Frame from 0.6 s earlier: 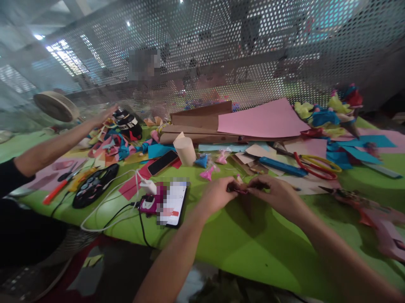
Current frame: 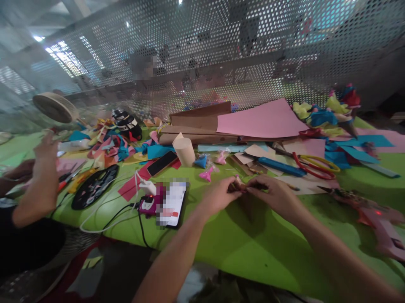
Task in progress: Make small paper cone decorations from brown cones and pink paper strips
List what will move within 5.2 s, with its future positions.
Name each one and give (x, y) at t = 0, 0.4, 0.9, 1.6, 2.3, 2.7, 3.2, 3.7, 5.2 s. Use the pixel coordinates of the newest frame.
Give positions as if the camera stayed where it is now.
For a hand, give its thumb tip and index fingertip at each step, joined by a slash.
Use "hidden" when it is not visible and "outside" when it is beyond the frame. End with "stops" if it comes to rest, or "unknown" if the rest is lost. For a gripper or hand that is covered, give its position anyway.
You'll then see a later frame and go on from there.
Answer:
brown paper cone with pink and peach top: (243, 194) (243, 194) (245, 196) (250, 184) (246, 179) (244, 180) (245, 181) (245, 181) (240, 178)
left hand: (242, 195)/(243, 192) (240, 195)/(242, 192) (242, 196)/(243, 192) (253, 187)/(250, 183) (252, 187)/(249, 179) (242, 176)/(244, 176) (244, 177)/(245, 177) (244, 177)/(245, 176) (237, 172)/(238, 177)
right hand: (247, 188)/(246, 191) (247, 184)/(247, 190) (243, 188)/(246, 191) (257, 176)/(258, 180) (257, 182)/(244, 180) (257, 184)/(242, 180) (251, 183)/(250, 183) stops

